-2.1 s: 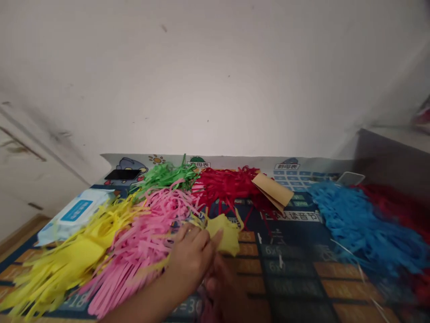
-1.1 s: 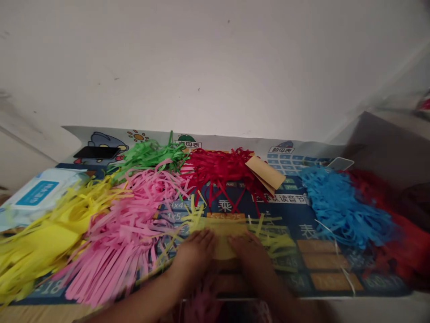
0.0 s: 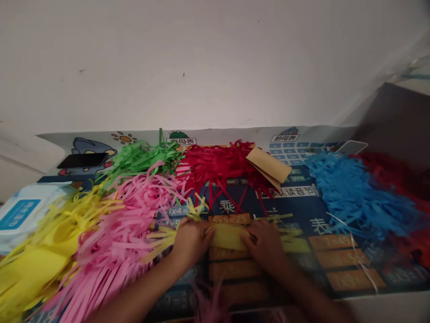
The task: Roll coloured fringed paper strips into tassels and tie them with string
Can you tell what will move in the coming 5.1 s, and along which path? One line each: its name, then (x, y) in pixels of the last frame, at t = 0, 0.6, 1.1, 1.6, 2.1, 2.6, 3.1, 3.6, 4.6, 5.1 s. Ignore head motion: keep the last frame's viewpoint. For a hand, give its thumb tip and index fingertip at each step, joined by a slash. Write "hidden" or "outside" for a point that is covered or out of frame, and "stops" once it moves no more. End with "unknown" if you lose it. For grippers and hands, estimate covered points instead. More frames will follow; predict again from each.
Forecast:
yellow fringed paper strip: (228, 236) (228, 234) (229, 231) (226, 230) (224, 227) (229, 226) (222, 227) (229, 231) stops
left hand: (212, 227)/(209, 235) (209, 227)/(211, 226) (218, 243)/(220, 239) (213, 235)/(217, 236) (211, 222)/(204, 230) (209, 230)/(217, 230) (213, 231)/(218, 235) (211, 232)/(211, 236) (220, 234)/(224, 236) (214, 233)/(218, 236)
right hand: (245, 231)/(247, 237) (247, 227)/(250, 229) (247, 235)/(242, 237) (236, 234)/(234, 234) (241, 223)/(247, 231) (243, 230)/(242, 229) (231, 229)/(232, 229) (246, 227)/(249, 229) (242, 226)/(243, 227) (239, 228)/(240, 228)

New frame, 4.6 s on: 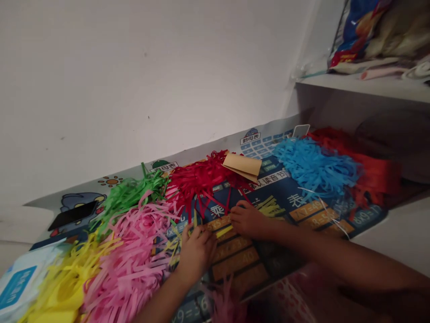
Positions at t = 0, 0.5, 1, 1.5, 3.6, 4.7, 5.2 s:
yellow fringed paper strip: (224, 231) (222, 232) (223, 230) (229, 240) hidden (229, 274) (229, 269)
right hand: (232, 224)/(235, 225) (232, 227)/(233, 227) (231, 227)/(234, 228) (225, 235)/(228, 238) (254, 161)/(255, 159) (230, 247)/(233, 245) (230, 253)/(231, 248)

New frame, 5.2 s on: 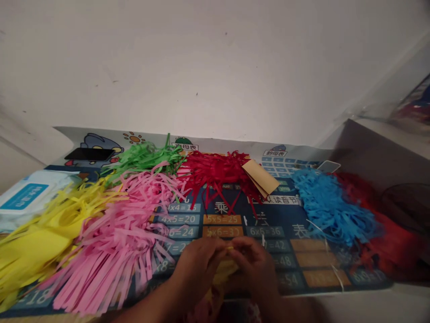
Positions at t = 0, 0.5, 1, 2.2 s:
yellow fringed paper strip: (225, 265) (218, 277) (223, 275) (224, 275)
white string: (327, 249) (327, 249) (327, 249) (321, 226)
left hand: (223, 247)/(228, 252) (233, 261)/(232, 262) (227, 261)/(230, 265) (233, 255)/(227, 254)
right hand: (230, 251)/(231, 247) (231, 258)/(234, 264) (235, 260)/(235, 267) (319, 222)/(314, 227)

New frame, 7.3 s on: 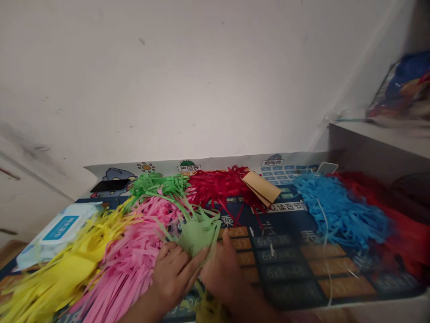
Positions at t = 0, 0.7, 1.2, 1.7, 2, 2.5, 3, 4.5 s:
green fringed paper strip: (197, 231) (234, 248) (228, 258) (230, 254) (238, 264) (233, 261) (230, 256) (225, 246)
left hand: (200, 260)/(206, 251) (234, 268)/(239, 263) (229, 272)/(228, 262) (233, 275)/(236, 255) (226, 274)/(230, 263) (226, 274)/(224, 273) (220, 245)/(218, 249) (220, 249)/(220, 251)

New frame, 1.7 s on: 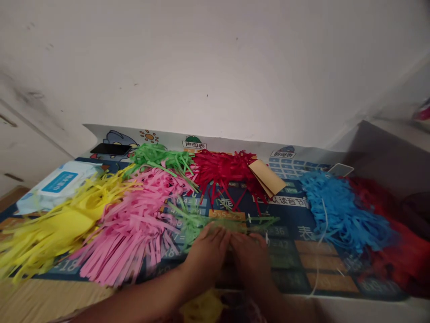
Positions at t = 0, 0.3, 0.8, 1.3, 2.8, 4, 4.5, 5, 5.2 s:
green fringed paper strip: (225, 235) (231, 245) (226, 241) (224, 237) (220, 227) (225, 229) (227, 227) (224, 226) (228, 228)
left hand: (225, 254)/(231, 237) (217, 252)/(222, 243) (217, 252)/(216, 251) (215, 226)/(213, 229) (214, 229)/(215, 231) (213, 219)/(207, 226) (213, 228)/(218, 228) (216, 227)/(218, 230) (213, 229)/(217, 233)
right hand: (237, 248)/(226, 241) (254, 249)/(237, 233) (237, 257)/(224, 248) (236, 231)/(237, 241) (227, 238)/(227, 225) (238, 230)/(241, 235) (238, 236)/(235, 235) (232, 231)/(231, 232) (240, 232)/(239, 234)

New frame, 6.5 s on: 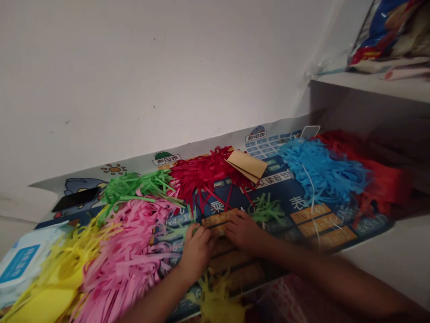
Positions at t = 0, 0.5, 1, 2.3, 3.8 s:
green fringed paper strip: (220, 233) (226, 233) (225, 231) (233, 253) (224, 274)
left hand: (214, 236)/(219, 236) (214, 239)/(216, 240) (220, 236)/(225, 240) (219, 242)/(222, 243) (222, 245)/(224, 245)
right hand: (226, 235)/(228, 234) (237, 230)/(239, 230) (231, 232)/(233, 234) (243, 213)/(244, 215) (229, 244)/(232, 242)

